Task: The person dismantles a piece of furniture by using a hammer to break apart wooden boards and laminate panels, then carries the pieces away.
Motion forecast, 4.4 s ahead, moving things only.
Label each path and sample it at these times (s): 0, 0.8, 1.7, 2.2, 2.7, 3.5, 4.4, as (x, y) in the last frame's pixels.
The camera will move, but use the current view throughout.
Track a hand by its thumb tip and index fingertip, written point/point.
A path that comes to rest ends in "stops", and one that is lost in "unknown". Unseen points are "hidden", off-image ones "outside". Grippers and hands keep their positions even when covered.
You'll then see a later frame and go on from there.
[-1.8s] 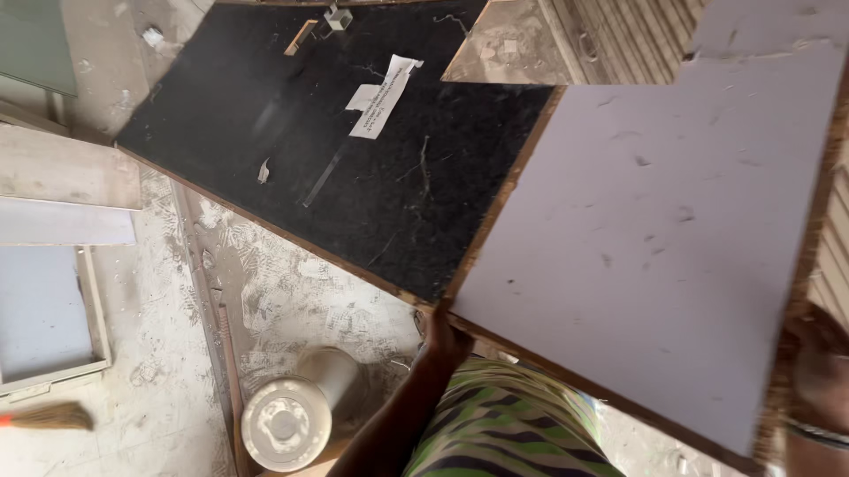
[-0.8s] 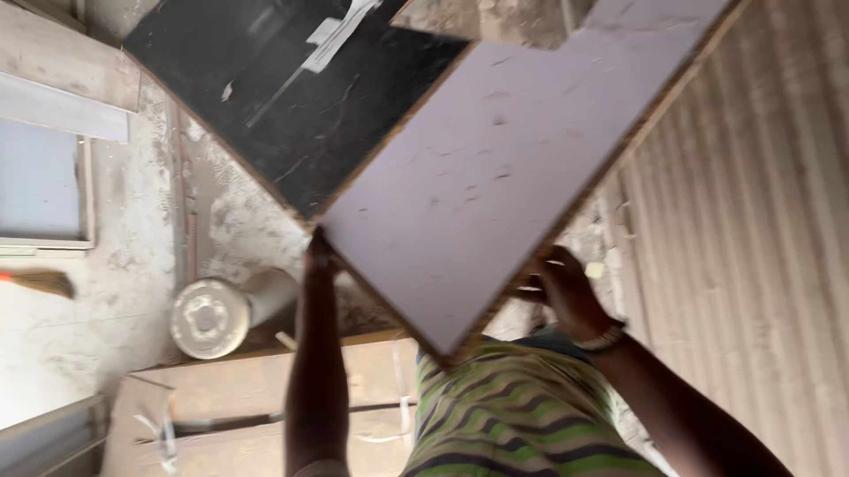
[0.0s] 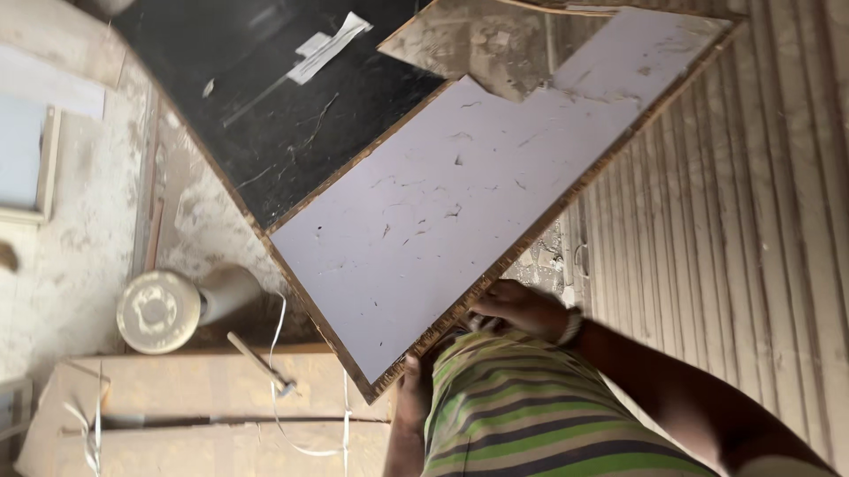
wooden cabinet with black and lilac laminate panels: (378, 152) (407, 134) (418, 151) (432, 131) (435, 187) stops
hammer with wooden handle: (263, 366) (263, 366) (263, 366) (263, 366) (263, 366) (263, 366) (319, 395)
left hand: (407, 357)/(452, 340) (392, 356)/(396, 342) (393, 363)/(390, 352) (421, 367)/(411, 350) (447, 406)/(430, 388) outside outside
right hand: (482, 303)/(478, 311) (703, 55)/(684, 66) (702, 58)/(681, 68) (713, 67)/(686, 75) (620, 183)/(622, 194) (387, 423)/(387, 412) (363, 390)/(350, 385)

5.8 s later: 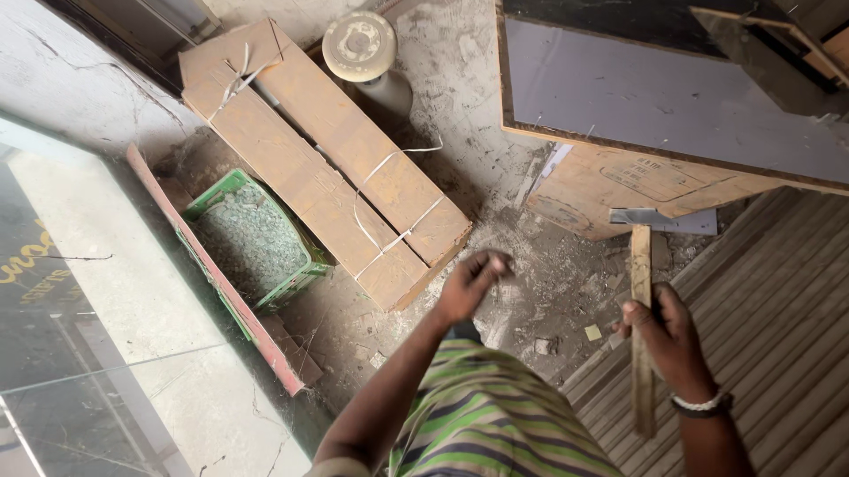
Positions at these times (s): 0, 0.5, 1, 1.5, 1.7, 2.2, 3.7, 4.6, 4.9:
hammer with wooden handle: (642, 298) (610, 146) (648, 108) (663, 65) (618, 104) (685, 37) (627, 82) (723, 71) (636, 83)
left hand: (502, 264)/(510, 262) (469, 92)/(509, 89) (474, 78)/(532, 81) (473, 84)/(521, 103) (470, 84)/(518, 104) (469, 79)/(510, 71) (518, 76)/(522, 84) (516, 89)/(518, 85) (519, 91)/(523, 87)
right hand: (631, 306)/(627, 304) (612, 192)/(600, 169) (665, 155)/(632, 146) (671, 124)/(643, 115) (640, 157)/(618, 144) (687, 120)/(669, 104) (646, 137)/(637, 130) (707, 105)/(694, 122) (667, 139)/(668, 148)

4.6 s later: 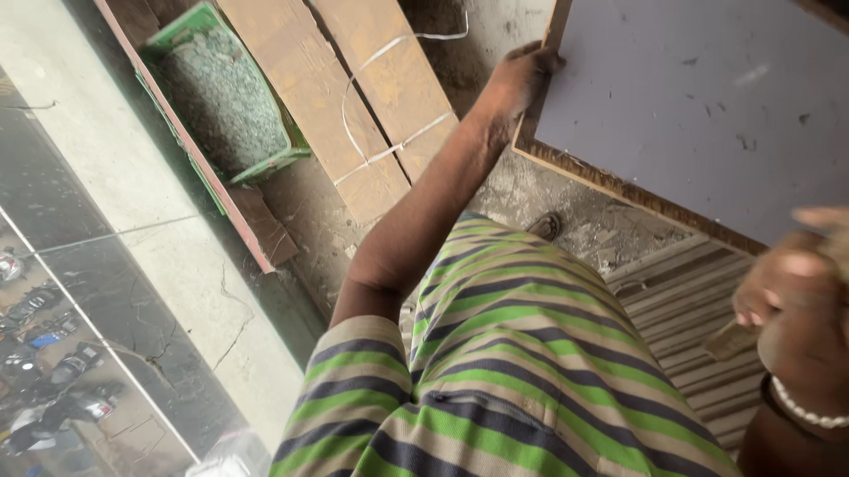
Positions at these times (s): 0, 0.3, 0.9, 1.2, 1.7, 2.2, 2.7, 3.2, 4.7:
hammer with wooden handle: (816, 272) (697, 195) (758, 300) (764, 294) (777, 282) (791, 269) (794, 219) (703, 256) (730, 238)
left hand: (557, 55)/(565, 39) (560, 58)/(572, 44) (557, 51)/(567, 40) (558, 56)/(570, 46) (559, 47)/(572, 37) (565, 54)/(577, 50) (557, 59)/(575, 45) (495, 121)/(513, 80) (578, 182)/(575, 142)
right hand: (772, 259)/(743, 262) (699, 256)/(697, 257) (727, 232)/(709, 226) (753, 221)/(732, 216) (745, 214)/(724, 203) (754, 227)/(731, 209) (729, 234)/(716, 221) (687, 295)/(681, 285) (715, 293)/(728, 298)

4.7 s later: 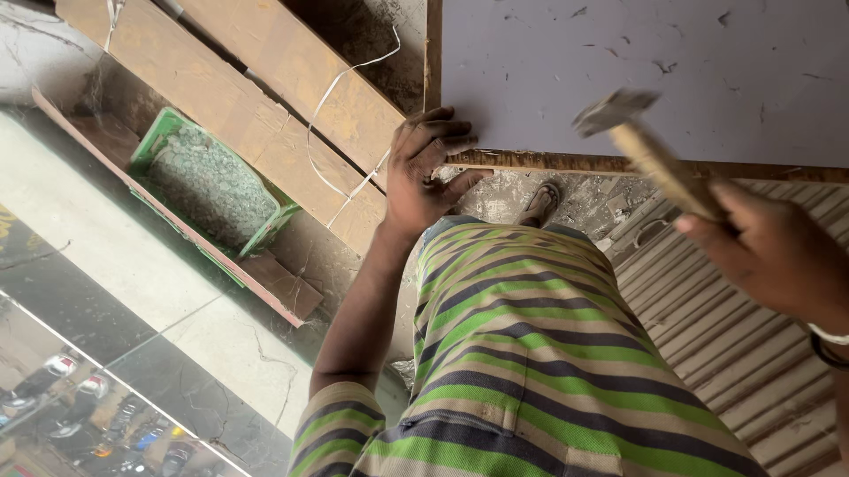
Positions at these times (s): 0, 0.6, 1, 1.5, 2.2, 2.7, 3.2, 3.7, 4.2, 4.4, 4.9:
hammer with wooden handle: (670, 172) outside outside (705, 224) (709, 207) (835, 257) outside outside (812, 253) outside outside
left hand: (493, 175)/(476, 141) (569, 162)/(586, 101) (566, 154)/(582, 104) (577, 146)/(583, 101) (573, 145)/(583, 100) (654, 196)/(687, 129) (692, 162)/(728, 113) (689, 165)/(728, 113) (683, 167)/(729, 111) (690, 178)/(732, 112) (696, 166)/(735, 112)
right hand: (673, 232)/(692, 231) (767, 255)/(770, 241) (762, 267)/(763, 255) (719, 265)/(727, 264) (704, 263)/(719, 270) (810, 285)/(835, 247) outside outside (812, 289)/(836, 238) outside outside

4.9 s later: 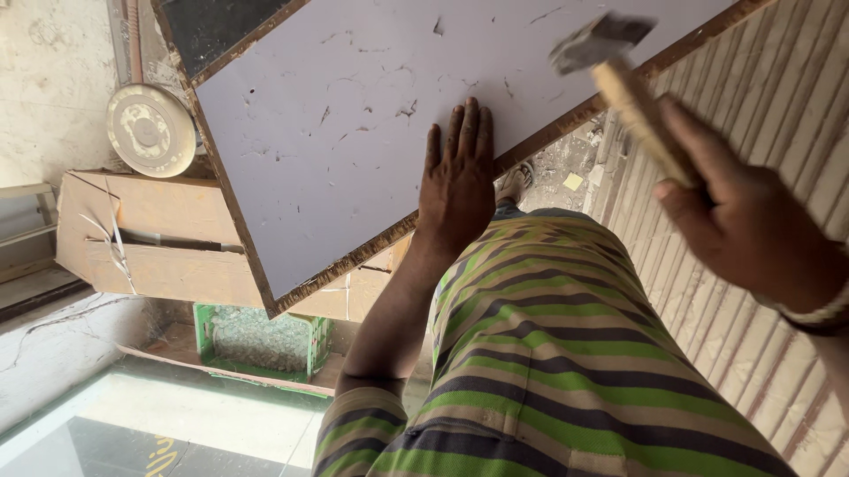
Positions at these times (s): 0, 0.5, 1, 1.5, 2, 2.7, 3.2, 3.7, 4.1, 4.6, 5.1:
hammer with wooden handle: (650, 133) (769, 127) (755, 95) (766, 105) (801, 108) outside outside outside outside outside outside
left hand: (491, 163)/(479, 109) (533, 179)/(511, 104) (561, 123)/(579, 58) (556, 127)/(581, 56) (568, 140)/(578, 66) (630, 79)/(628, 18) (620, 89)/(627, 27) (614, 95)/(629, 25) (617, 86)/(632, 16) (620, 85)/(632, 21) (675, 87)/(673, 5)
right hand: (657, 193)/(656, 111) (756, 179)/(784, 87) (767, 162)/(782, 98) (775, 151)/(800, 75) (788, 153)/(821, 74) outside outside outside outside outside outside

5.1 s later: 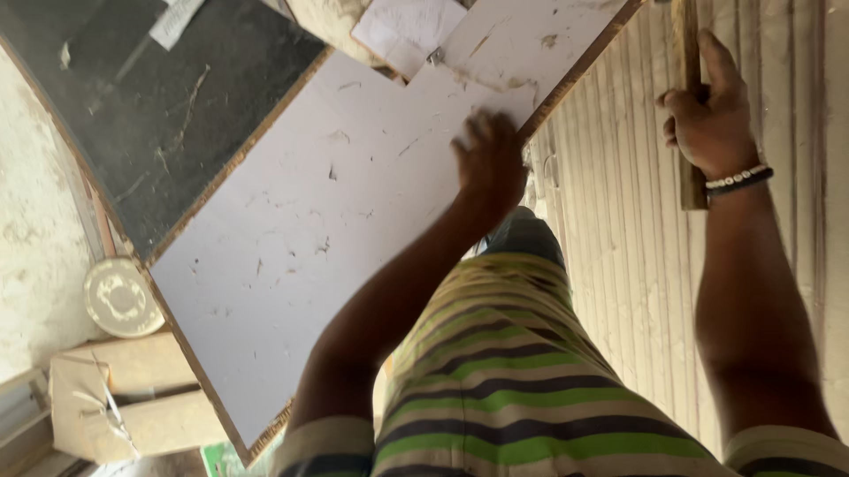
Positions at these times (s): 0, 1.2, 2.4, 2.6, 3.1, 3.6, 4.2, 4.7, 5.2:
hammer with wooden handle: (688, 80) (717, 33) (822, 2) (755, 24) (742, 30) outside (663, 6) (658, 16) (675, 4)
left hand: (523, 171)/(496, 117) (523, 130)/(523, 79) (519, 149)/(526, 91) (518, 150)/(525, 93) (510, 152)/(524, 95) (514, 147)/(522, 90) (566, 92)/(561, 44) stops
right hand: (678, 94)/(708, 29) (710, 54)/outside outside outside outside outside (657, 25)/outside (654, 37)/outside (671, 21)/outside

